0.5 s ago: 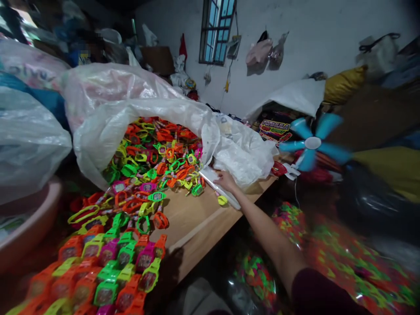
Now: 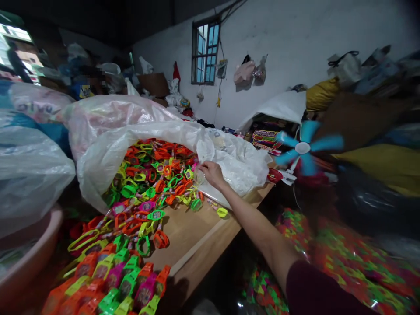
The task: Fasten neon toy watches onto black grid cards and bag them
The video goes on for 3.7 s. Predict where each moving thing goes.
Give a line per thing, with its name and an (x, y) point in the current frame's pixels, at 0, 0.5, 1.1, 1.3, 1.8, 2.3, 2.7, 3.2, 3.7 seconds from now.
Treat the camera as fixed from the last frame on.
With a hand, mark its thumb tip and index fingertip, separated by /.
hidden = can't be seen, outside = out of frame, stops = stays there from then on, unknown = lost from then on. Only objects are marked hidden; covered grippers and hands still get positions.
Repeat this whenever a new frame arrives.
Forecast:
clear plastic packaging bag: (211, 189) (102, 272) outside outside outside outside outside outside outside
right hand: (199, 168)/(198, 170) (72, 291)/(70, 295) (65, 282)/(64, 261) (70, 260)/(83, 228) (50, 286)/(91, 273) outside outside outside outside/(60, 262)

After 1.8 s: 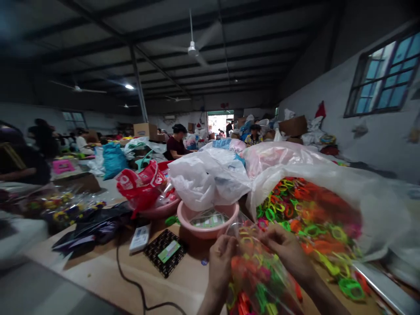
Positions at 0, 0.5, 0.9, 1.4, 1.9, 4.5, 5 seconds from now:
clear plastic packaging bag: (256, 267) (243, 269) (243, 271) (242, 272) (244, 272) hidden (232, 274)
left hand: (237, 237)/(237, 251) (224, 237)/(215, 227) (255, 280)/(248, 273) (226, 258)/(229, 270) (214, 250)/(218, 256) (209, 256)/(202, 239) (254, 281)/(248, 280)
right hand: (260, 234)/(266, 245) (245, 253)/(257, 264) (245, 246)/(252, 268) (241, 254)/(253, 267) (256, 240)/(254, 226) unknown

